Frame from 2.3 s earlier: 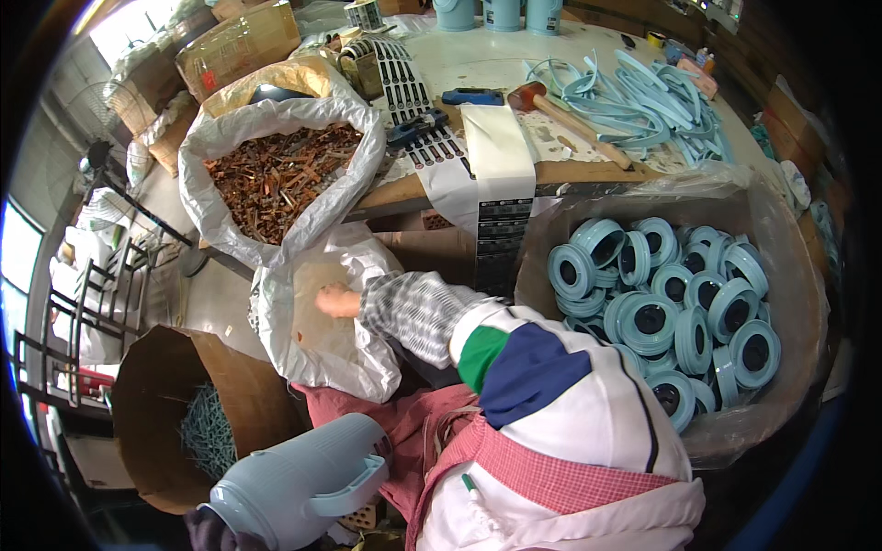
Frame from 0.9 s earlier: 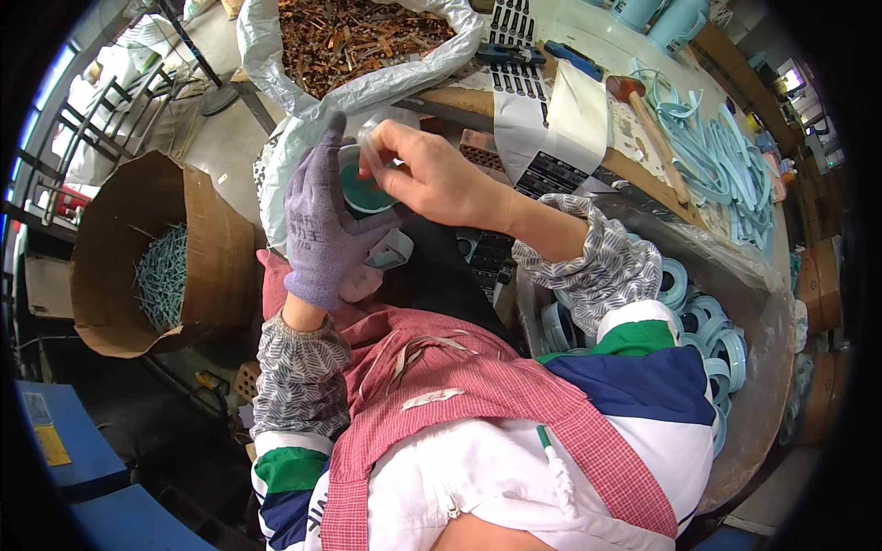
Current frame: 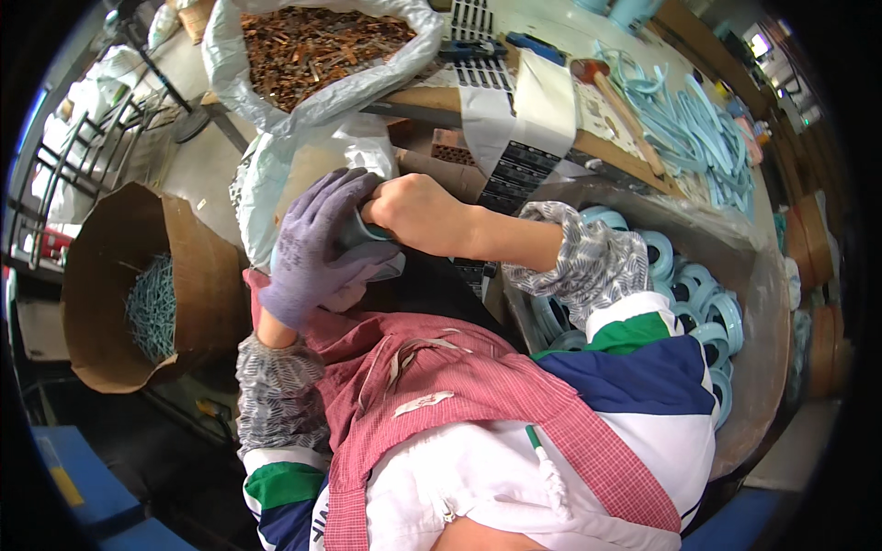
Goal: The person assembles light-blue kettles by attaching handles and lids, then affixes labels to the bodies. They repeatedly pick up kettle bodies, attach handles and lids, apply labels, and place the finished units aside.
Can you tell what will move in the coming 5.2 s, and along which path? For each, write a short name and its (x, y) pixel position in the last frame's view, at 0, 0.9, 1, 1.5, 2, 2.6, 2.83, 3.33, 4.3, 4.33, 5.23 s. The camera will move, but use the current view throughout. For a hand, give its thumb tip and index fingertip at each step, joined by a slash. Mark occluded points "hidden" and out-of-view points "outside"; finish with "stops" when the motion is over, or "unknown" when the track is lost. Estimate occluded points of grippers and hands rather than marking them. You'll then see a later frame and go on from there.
light-blue kettle body: (356, 241) (304, 272) (306, 293) (326, 297) (327, 299) (332, 295) (328, 293) (323, 295) (329, 307) (329, 302) (392, 336)
sheet of narrow black labels: (484, 74) (484, 74) (484, 74) (457, 79) (453, 83) (457, 84) (462, 74) stops
narrow black sticker: hidden hidden hidden (461, 110) (464, 113) (470, 110) (418, 158) (300, 289) (269, 306) (270, 315) hidden
left hand: (383, 252)/(367, 184) (178, 189)/(181, 195) (200, 201)/(199, 217) (242, 206)/(235, 220) (241, 207)/(235, 219) (237, 229)/(229, 212) (265, 260)/(241, 225) (271, 259)/(262, 233) (288, 233)/(273, 214) (285, 239)/(267, 219) (331, 310)/(336, 297)
right hand: (381, 230)/(372, 225) (499, 99)/(495, 88) (505, 106)/(500, 91) (473, 102)/(475, 87) (466, 102)/(469, 91) (469, 101)/(473, 98) (367, 209)/(370, 205) (304, 276)/(310, 272) (304, 241)/(298, 230) (305, 193)/(302, 186) (345, 276)/(342, 260)

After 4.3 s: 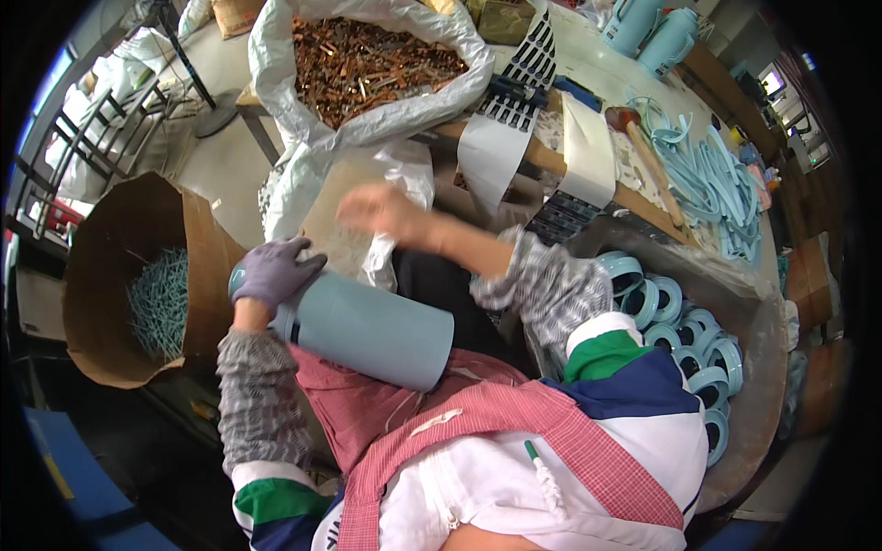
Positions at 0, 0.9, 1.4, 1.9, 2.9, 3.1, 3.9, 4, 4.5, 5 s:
light-blue kettle body: (358, 326) (420, 365) (421, 369) (428, 356) (391, 359) (389, 364) (426, 372) (425, 371) (422, 371) (434, 370)
copper-colored trim piece: hidden (367, 304) (370, 320) (388, 312) hidden hidden hidden hidden hidden hidden
copper-colored trim piece: hidden hidden hidden hidden (401, 385) (400, 393) (387, 323) (383, 321) (373, 326) hidden
left hand: (319, 258)/(300, 234) (362, 336)/(365, 321) (364, 329)/(367, 325) (370, 319)/(370, 321) (406, 419)/(378, 387) (405, 421)/(372, 391) (375, 328)/(374, 323) (378, 333)/(375, 325) (378, 344)/(372, 328) (371, 332)/(370, 331)
right hand: (348, 215)/(345, 207) (378, 303)/(378, 287) (386, 320)/(386, 308) (379, 94)/(374, 95) (419, 393)/(415, 381) (419, 400)/(416, 388) (400, 323)/(393, 313) (400, 320)/(396, 313) (399, 319)/(386, 313) (387, 329)/(391, 313)

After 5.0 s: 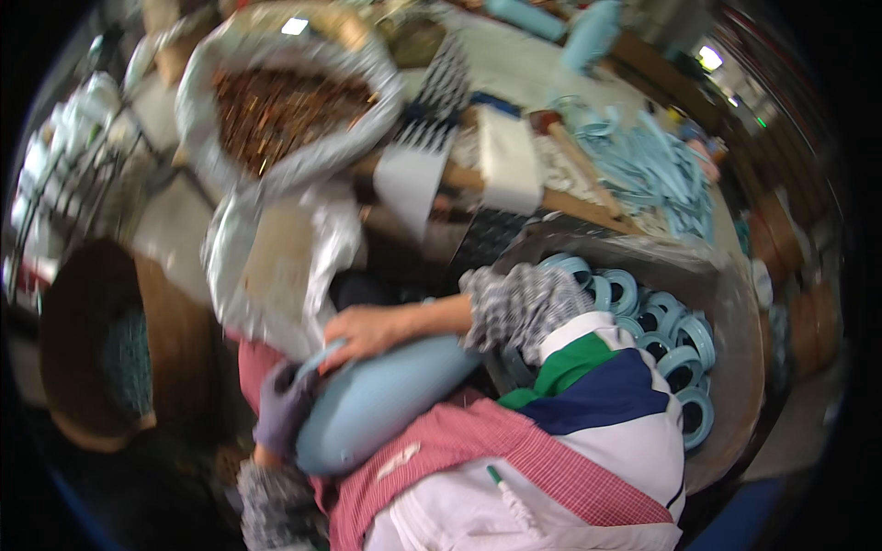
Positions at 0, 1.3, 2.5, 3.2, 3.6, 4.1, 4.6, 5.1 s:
light-blue kettle body: (383, 401) (410, 365) (433, 248) (435, 229) (376, 287) (265, 362) (259, 366) (258, 356)
copper-colored trim piece: hidden hidden (431, 175) (386, 196) (363, 208) hidden hidden hidden
wooden-handled mallet: (576, 158) (576, 158) (472, 127) (479, 135) (594, 176) stops
round light-blue base cap: hidden hidden hidden hidden hidden (468, 323) (540, 81) (427, 385)
left hand: (316, 372)/(316, 370) (294, 349)/(300, 337) (331, 252)/(326, 194) (323, 232)/(334, 182) (258, 232)/(266, 228) (182, 396)/(200, 387) (196, 398)/(215, 388) (191, 407)/(208, 394)
right hand: (331, 367)/(335, 350) (396, 314)/(404, 314) (464, 154)/(472, 146) (473, 148)/(472, 143) (547, 250)/(553, 246) (494, 266)/(485, 259) (541, 98)/(530, 98) (428, 355)/(412, 352)

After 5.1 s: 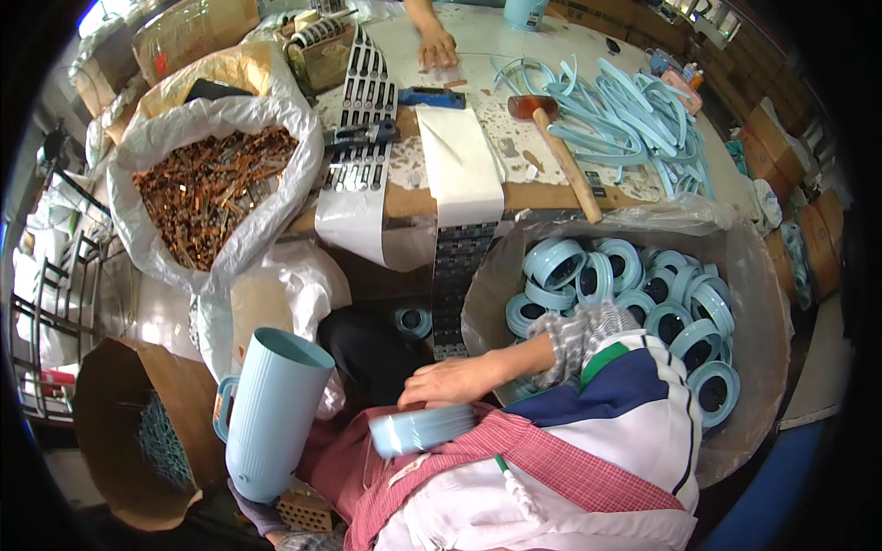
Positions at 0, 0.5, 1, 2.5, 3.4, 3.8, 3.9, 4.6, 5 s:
light-blue kettle body: (276, 415) (304, 435) (301, 409) (294, 441) (364, 465) (362, 487) (366, 489) (282, 490) (415, 27)
copper-colored trim piece: hidden (238, 448) (221, 422) hidden hidden hidden hidden hidden hidden
round light-blue base cap: (423, 428) (351, 374) (298, 365) hidden hidden hidden hidden hidden hidden
light-blue strap handle: hidden hidden hidden (616, 160) (244, 332) (228, 419) (229, 434) (139, 527) outside
left hand: (228, 480)/(241, 462) (267, 518)/(271, 502) (245, 507)/(253, 489) (228, 468)/(209, 461) (265, 450)/(263, 425) (285, 488)/(294, 482) (290, 492)/(301, 482) (205, 499)/(180, 491) (311, 354)/(323, 336)
right hand: (417, 400)/(402, 399) (356, 384)/(335, 361) (317, 392)/(296, 360) (620, 129)/(627, 140) (330, 391)/(321, 389) (309, 436)/(301, 434) (314, 435)/(305, 433) (242, 419)/(214, 403) outside

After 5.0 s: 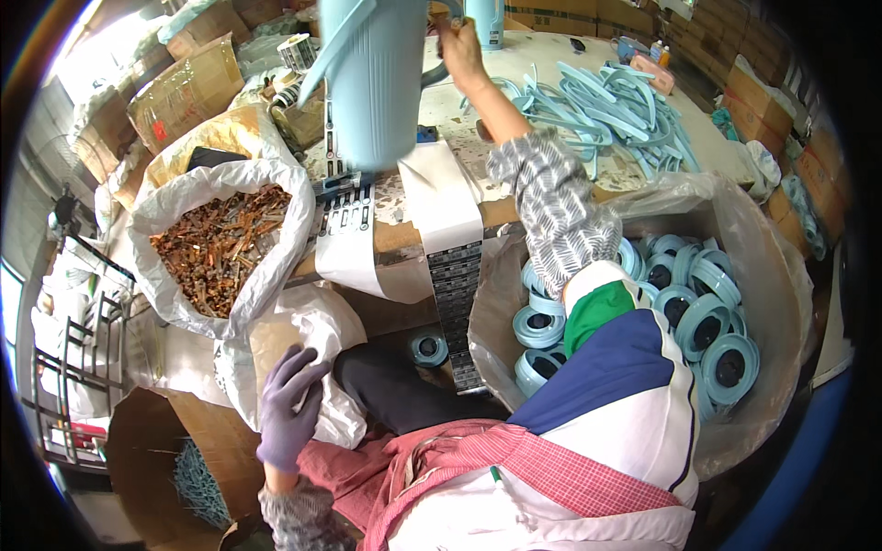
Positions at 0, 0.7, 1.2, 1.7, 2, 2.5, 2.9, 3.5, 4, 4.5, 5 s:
light-blue kettle body: (375, 76) (415, 59) stops
light-blue kettle body: hidden hidden hidden hidden hidden hidden hidden hidden outside outside (327, 429)
blue utility knife: (426, 134) (398, 133) (452, 109) (446, 111) (444, 112) (440, 114) (439, 127) (420, 141) (423, 135) (424, 142) (425, 151)
strip of barcode labels: (452, 245) (457, 236) (445, 240) (446, 204) (428, 154) (439, 233) (456, 231) (460, 239) stops
left hand: (321, 379)/(329, 362) (443, 234)/(438, 209) (432, 254)/(429, 221) (410, 179)/(364, 113) (394, 138)/(375, 82) (424, 209)/(422, 198) (441, 205)/(436, 194) (392, 320)/(374, 292) outside outside (389, 519)/(377, 500)
right hand: (427, 25)/(436, 28) (409, 144)/(408, 123) (472, 220)/(443, 179) (436, 129)/(432, 120) outside (441, 127)/(452, 110) (426, 128)/(431, 118) (426, 151)/(427, 152) (414, 122)/(413, 112) (320, 368)/(304, 371) (352, 430)/(330, 412)

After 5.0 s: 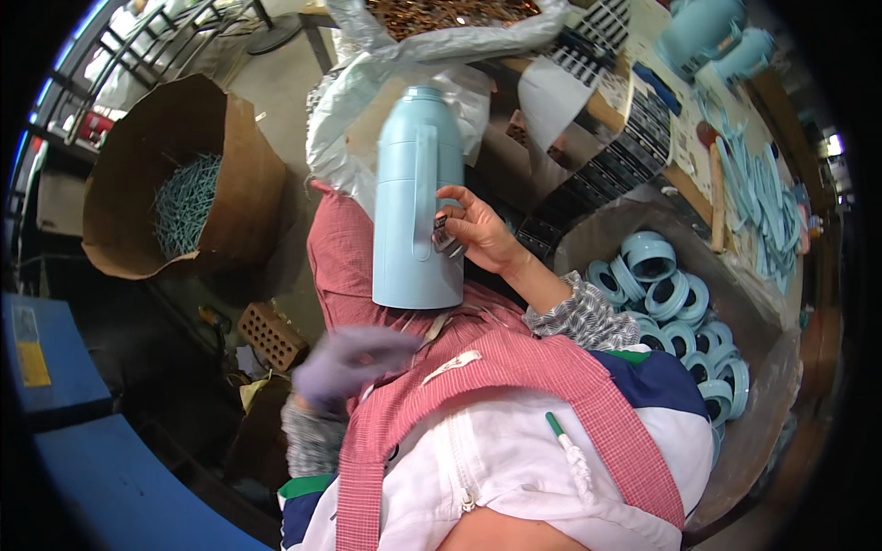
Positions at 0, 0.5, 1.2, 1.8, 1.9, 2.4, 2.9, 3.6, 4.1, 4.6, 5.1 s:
light-blue kettle body: (418, 204) (401, 216) (398, 218) (379, 241) (390, 248) (307, 186) (143, 120) (400, 146) (443, 153) (453, 200) (427, 149)
translucent sealing ring: hidden hidden hidden hidden hidden hidden hidden (428, 115) (466, 115) hidden hidden
sheet of narrow black labels: (572, 69) (572, 69) (572, 69) (572, 69) (578, 67) (571, 73) (581, 105) (581, 105) (581, 105) (581, 105) (562, 95)
black barcode sticker: (446, 237) (451, 285) (436, 282) (455, 313) (470, 317) hidden hidden hidden hidden hidden hidden
left hand: (406, 341)/(415, 311) (371, 232)/(359, 210) (352, 114)/(344, 111) (258, 167)/(260, 156) (266, 191)/(272, 177) (167, 138)/(148, 125) (97, 119)/(95, 112) (429, 162)/(380, 85) (469, 179)/(443, 84) (444, 194)/(476, 142) (263, 67)/(272, 42)
right hand: (445, 223)/(434, 191) (453, 278)/(453, 247) (438, 270)/(442, 245) (498, 154)/(510, 133) (538, 111)/(557, 101) (541, 138)/(545, 138) (446, 164)/(450, 163) (448, 134)/(444, 121) (467, 145)/(459, 132) (466, 195)/(459, 185) (556, 89)/(559, 81)

